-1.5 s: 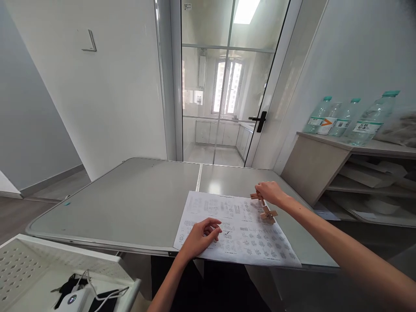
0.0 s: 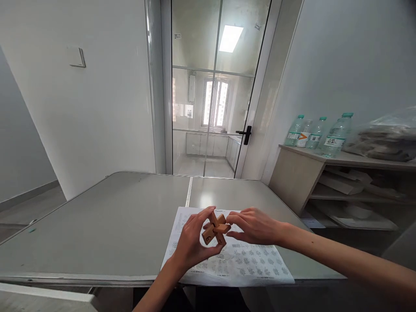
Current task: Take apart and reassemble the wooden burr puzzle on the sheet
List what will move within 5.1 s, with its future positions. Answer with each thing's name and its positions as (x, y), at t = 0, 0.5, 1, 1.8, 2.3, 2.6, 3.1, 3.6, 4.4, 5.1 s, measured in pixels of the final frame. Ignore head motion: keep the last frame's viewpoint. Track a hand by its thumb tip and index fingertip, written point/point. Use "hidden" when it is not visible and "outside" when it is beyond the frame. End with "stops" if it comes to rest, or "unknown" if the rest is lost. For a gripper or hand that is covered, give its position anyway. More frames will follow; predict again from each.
left hand: (218, 240)/(214, 211) (219, 251)/(216, 212) (218, 256)/(216, 213) (223, 252)/(219, 217) (222, 252)/(216, 215) (215, 245)/(220, 227) (214, 249)/(219, 232) (215, 246)/(216, 229) (217, 247)/(216, 227) (210, 232)/(210, 226)
right hand: (228, 235)/(227, 226) (228, 226)/(229, 232) (221, 236)/(227, 236) (228, 225)/(231, 232) (220, 219)/(227, 220) (221, 220)/(227, 221) (227, 209)/(231, 214) (235, 222)/(235, 230) (213, 224)/(210, 230) (221, 228)/(220, 234)

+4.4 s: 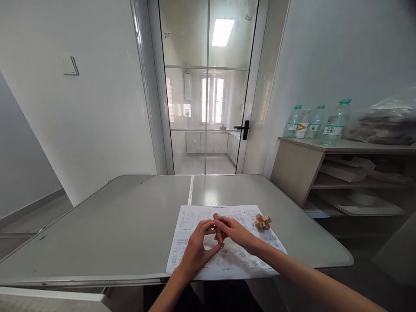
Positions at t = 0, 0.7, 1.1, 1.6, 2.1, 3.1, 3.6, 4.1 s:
dark brown flat-slat wooden puzzle: (218, 230) (223, 228) (225, 223) (222, 226) (218, 229) (216, 230) (207, 220) (191, 212)
left hand: (220, 242)/(217, 223) (212, 229)/(212, 223) (209, 224)/(210, 224) (207, 225)/(209, 233) (224, 247)/(214, 225) (221, 241)/(216, 219) (214, 225)/(210, 214) (202, 212)/(196, 205)
right hand: (214, 220)/(212, 226) (223, 224)/(222, 230) (237, 212)/(239, 220) (228, 215)/(228, 222) (224, 221)/(226, 224) (224, 225)/(219, 224) (227, 226)/(221, 226) (227, 226)/(222, 227)

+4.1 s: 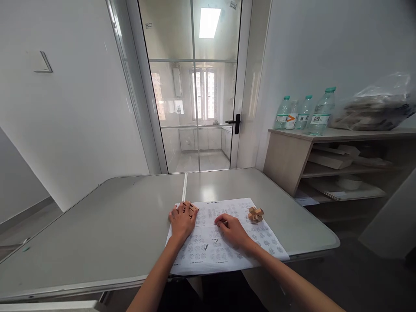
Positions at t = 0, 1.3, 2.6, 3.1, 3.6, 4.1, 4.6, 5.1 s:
light wooden block burr puzzle: (255, 215) (255, 214) (214, 183) (212, 180) (216, 178) stops
left hand: (195, 210)/(190, 204) (176, 207)/(173, 205) (211, 186)/(220, 198) (208, 186)/(218, 194) (214, 190)/(219, 194) (219, 191)/(221, 192) (222, 197)/(217, 191) (224, 198)/(217, 189)
right hand: (220, 222)/(215, 224) (260, 212)/(260, 212) (219, 194)/(217, 194) (216, 196)/(219, 197) (217, 196)/(215, 202) (217, 195)/(218, 202) (217, 197)/(216, 198) unknown

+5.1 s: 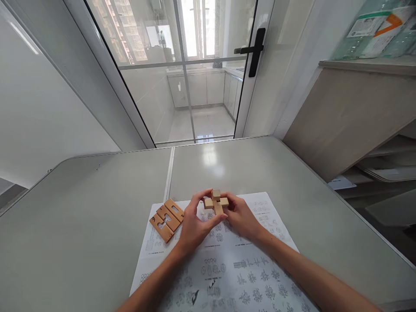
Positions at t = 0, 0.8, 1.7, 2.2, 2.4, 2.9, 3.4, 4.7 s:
light wooden block burr puzzle: (216, 203) (211, 200) (207, 198) (209, 198) (210, 199) (210, 199) (213, 204) (213, 204)
left hand: (224, 213)/(213, 191) (214, 204)/(208, 189) (207, 198)/(202, 188) (213, 204)/(205, 188) (215, 205)/(206, 189) (209, 203)/(202, 190) (221, 215)/(210, 199) (217, 215)/(206, 198)

